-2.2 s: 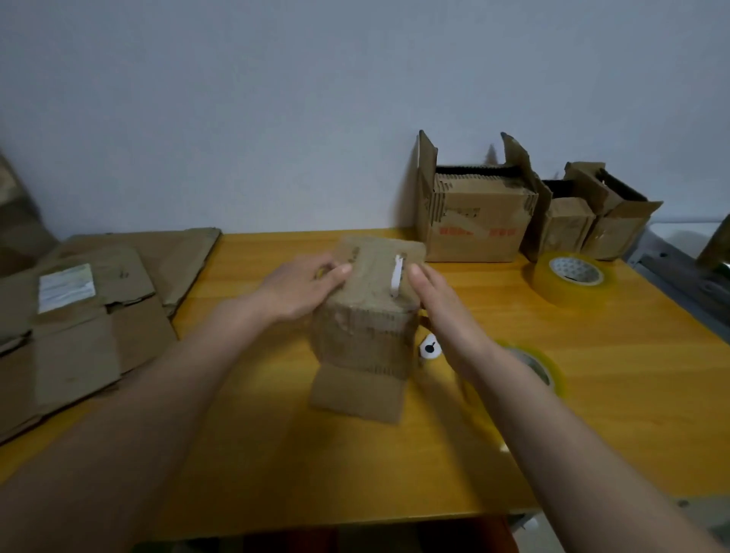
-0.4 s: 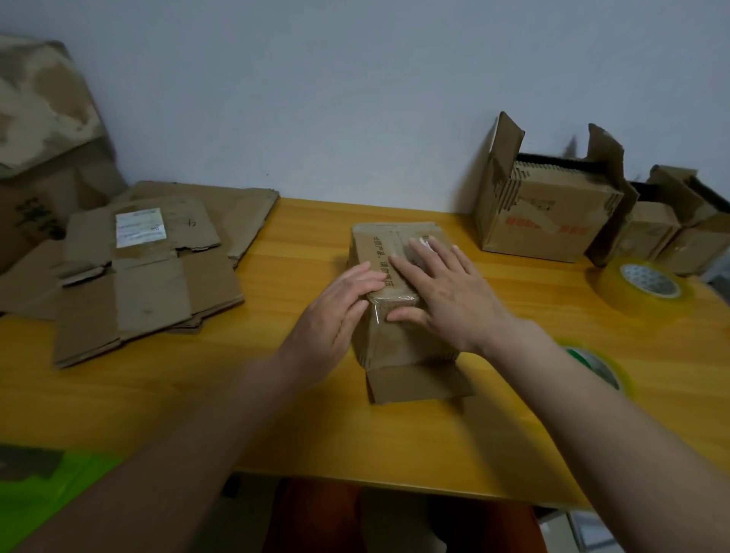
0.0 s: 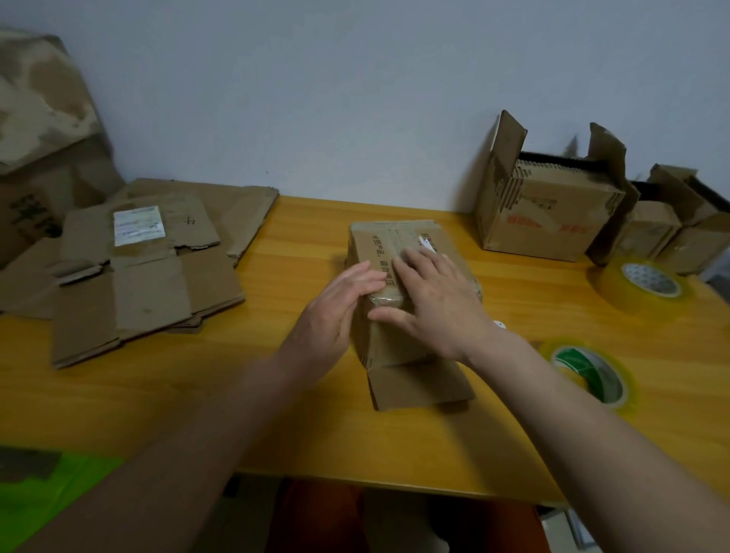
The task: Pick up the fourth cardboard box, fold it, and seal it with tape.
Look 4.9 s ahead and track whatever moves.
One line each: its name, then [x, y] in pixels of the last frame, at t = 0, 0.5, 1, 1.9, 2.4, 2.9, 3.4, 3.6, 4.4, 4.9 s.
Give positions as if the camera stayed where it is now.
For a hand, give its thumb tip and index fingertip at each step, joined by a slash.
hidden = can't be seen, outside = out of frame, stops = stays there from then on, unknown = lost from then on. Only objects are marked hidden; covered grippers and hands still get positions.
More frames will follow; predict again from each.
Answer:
small cardboard box with black characters: [408, 302] [409, 301] [404, 297] [400, 294] [379, 296] [375, 304] [379, 281] [380, 244] [378, 285] [382, 291]
left hand: [356, 299]/[380, 282] [344, 310]/[380, 279] [393, 312]/[383, 286] [406, 316]/[382, 274] [407, 311]/[401, 282] [402, 309]/[399, 285] [354, 259]/[324, 229] [357, 254]/[311, 184] [348, 334]/[314, 295] [370, 299]/[316, 239]
right hand: [367, 306]/[393, 251] [365, 321]/[394, 242] [457, 283]/[460, 245] [457, 311]/[453, 269] [406, 260]/[382, 261] [379, 226]/[374, 214] [426, 216]/[419, 221] [470, 189]/[465, 211] [441, 327]/[449, 314] [428, 294]/[461, 235]

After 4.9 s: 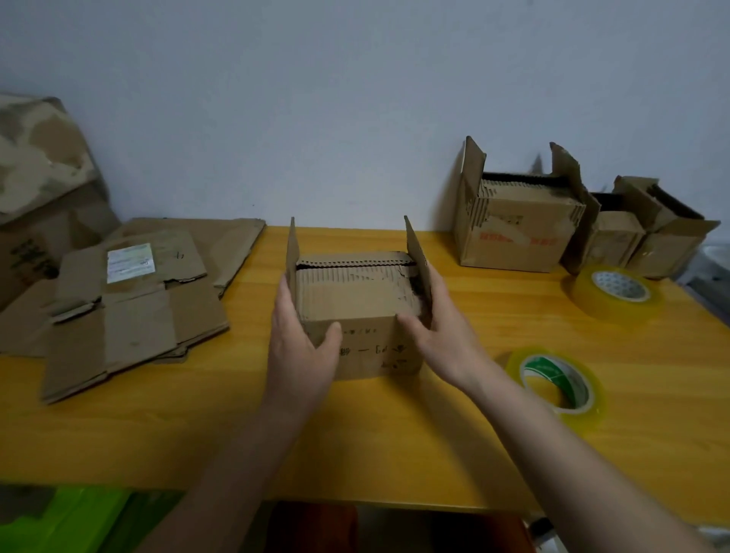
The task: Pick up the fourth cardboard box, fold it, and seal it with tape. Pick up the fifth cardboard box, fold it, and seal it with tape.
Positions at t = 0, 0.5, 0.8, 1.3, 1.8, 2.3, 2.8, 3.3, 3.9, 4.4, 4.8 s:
small cardboard box with black characters: [358, 311] [390, 248] [401, 221] [416, 213] stops
cardboard box with white shipping label: [135, 304] [135, 304] [135, 304] [135, 304] [152, 300] [265, 286] [348, 323] [353, 349] [339, 370] [338, 354] [375, 339]
left hand: [337, 320]/[284, 267] [366, 247]/[336, 201] [382, 228]/[359, 188] [282, 302]/[270, 277] [145, 387]/[98, 354] [202, 288]/[160, 316] [314, 358]/[277, 346] [341, 363]/[300, 329] [268, 374]/[266, 382] [299, 360]/[304, 333] [324, 283]/[342, 282]
right hand: [393, 312]/[420, 255] [435, 250]/[443, 205] [441, 226]/[444, 193] [361, 261]/[358, 260] [201, 320]/[205, 327] [328, 300]/[333, 299] [411, 331]/[403, 323] [441, 382]/[429, 366] [395, 379]/[417, 358] [323, 366]/[348, 305] [321, 278]/[358, 247]

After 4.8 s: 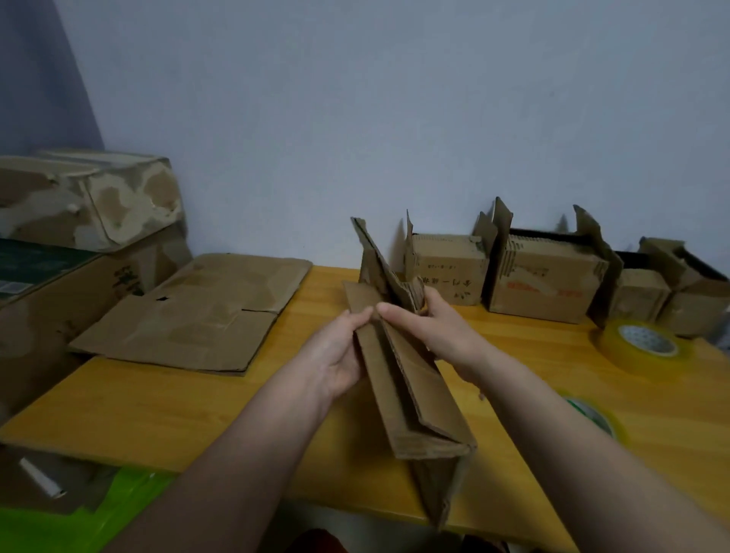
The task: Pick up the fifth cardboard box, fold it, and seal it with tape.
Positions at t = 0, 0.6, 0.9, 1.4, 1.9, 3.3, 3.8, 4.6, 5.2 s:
cardboard box with white shipping label: [408, 371] [400, 354] [400, 357] [399, 351] [403, 348] [407, 366] [400, 369] [388, 369] [391, 371]
left hand: [374, 311]/[387, 312] [317, 295]/[319, 297] [353, 340]/[343, 337] [318, 322]/[315, 318] [310, 297]/[314, 299] [345, 364]/[315, 302] [387, 368]/[353, 317] [364, 378]/[359, 347] [393, 400]/[384, 347]
right hand: [375, 304]/[402, 284] [469, 288]/[456, 292] [475, 291]/[463, 299] [490, 307]/[479, 305] [465, 312]/[478, 307] [473, 363]/[508, 323] [485, 366]/[478, 354] [422, 383]/[426, 351] [443, 399]/[418, 363]

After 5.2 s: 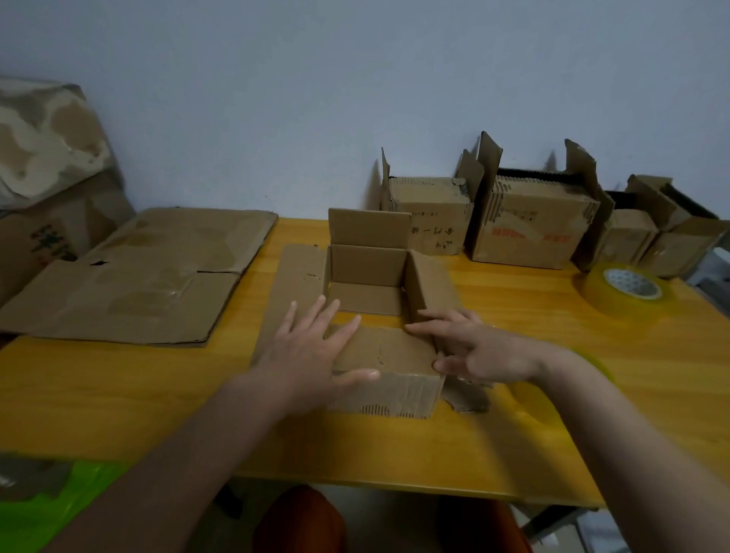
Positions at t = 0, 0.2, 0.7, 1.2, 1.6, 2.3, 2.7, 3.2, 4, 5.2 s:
cardboard box with white shipping label: [371, 328] [374, 327] [372, 327] [372, 326] [380, 327] [370, 373] [364, 379] [401, 370] [404, 359] [408, 359]
yellowish tape roll with green core: [559, 388] [559, 388] [559, 388] [559, 388] [559, 388] [559, 388] [559, 388] [559, 388] [575, 376] [440, 269]
left hand: [375, 370]/[362, 308] [375, 369]/[366, 310] [373, 359]/[362, 308] [345, 337]/[279, 244] [394, 367]/[358, 289] [405, 454]/[416, 365] [420, 424]/[388, 320] [480, 384]/[454, 316] [474, 347]/[463, 311] [377, 286]/[382, 294]
right hand: [430, 362]/[401, 324] [407, 318]/[400, 269] [365, 262]/[380, 235] [361, 300]/[371, 264] [416, 277]/[443, 237] [400, 359]/[388, 337] [436, 320]/[429, 302] [484, 307]/[475, 288] [565, 397]/[570, 370] [456, 276]/[485, 236]

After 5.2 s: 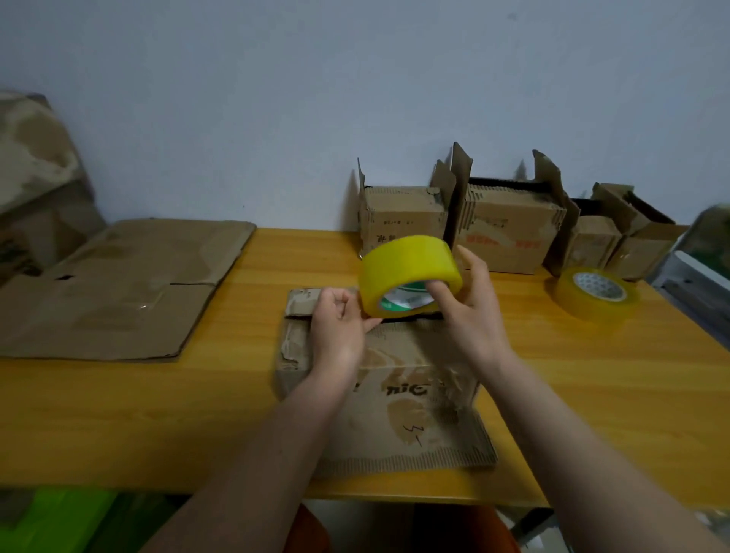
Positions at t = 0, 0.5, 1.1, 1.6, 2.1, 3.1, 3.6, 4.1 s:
cardboard box with white shipping label: [382, 367] [381, 365] [379, 362] [377, 359] [378, 356] [386, 360] [403, 374] [398, 379]
yellowish tape roll with green core: [409, 277] [406, 285] [342, 282] [297, 280] [283, 282] [289, 280] [318, 286] [392, 309]
left hand: [351, 295]/[356, 303] [323, 294]/[327, 301] [270, 301]/[283, 318] [259, 315]/[260, 319] [250, 328]/[263, 328] [293, 320]/[284, 292] [302, 329]/[302, 300] [306, 332]/[315, 301]
right hand: [427, 283]/[455, 244] [436, 298]/[436, 268] [384, 271]/[389, 265] [360, 270]/[359, 260] [352, 272]/[354, 255] [344, 275]/[343, 268] [368, 280]/[369, 272] [429, 298]/[439, 271]

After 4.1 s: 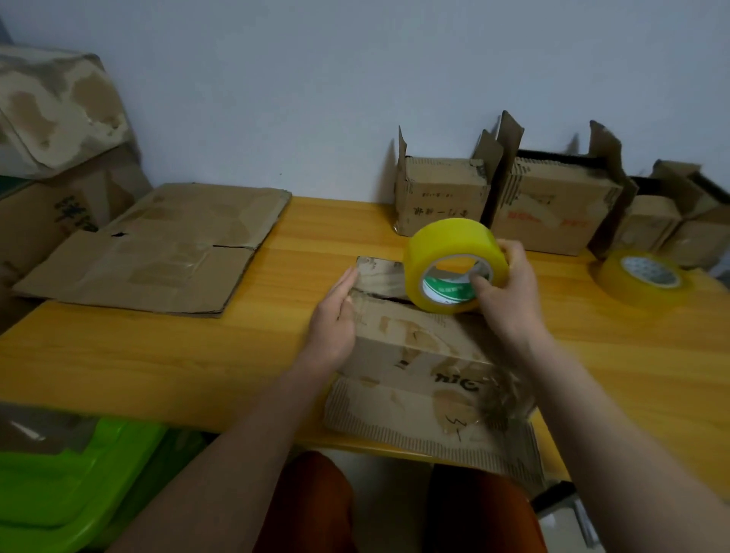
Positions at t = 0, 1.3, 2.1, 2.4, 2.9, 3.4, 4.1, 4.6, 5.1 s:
cardboard box with white shipping label: [433, 348] [446, 341] [437, 334] [438, 334] [438, 333] [420, 325] [378, 266] [372, 260] [372, 259]
yellowish tape roll with green core: [455, 267] [532, 272] [538, 267] [564, 270] [582, 294] [557, 314] [446, 328] [431, 364] [427, 362]
small white box cutter: hidden hidden hidden hidden hidden hidden [534, 323] [534, 323] [496, 295]
left hand: [345, 297]/[354, 268] [427, 347]/[381, 261] [417, 342]/[376, 260] [417, 340]/[379, 259] [416, 337]/[380, 258] [394, 322]/[389, 265] [406, 302]/[431, 261] [375, 296]/[403, 260] [421, 309]/[401, 258]
right hand: [471, 270]/[483, 244] [555, 266]/[557, 260] [557, 261]/[563, 235] [598, 268]/[598, 229] [618, 296]/[613, 257] [594, 318]/[589, 283] [447, 335]/[452, 316] [422, 327]/[435, 345] [514, 310]/[508, 308]

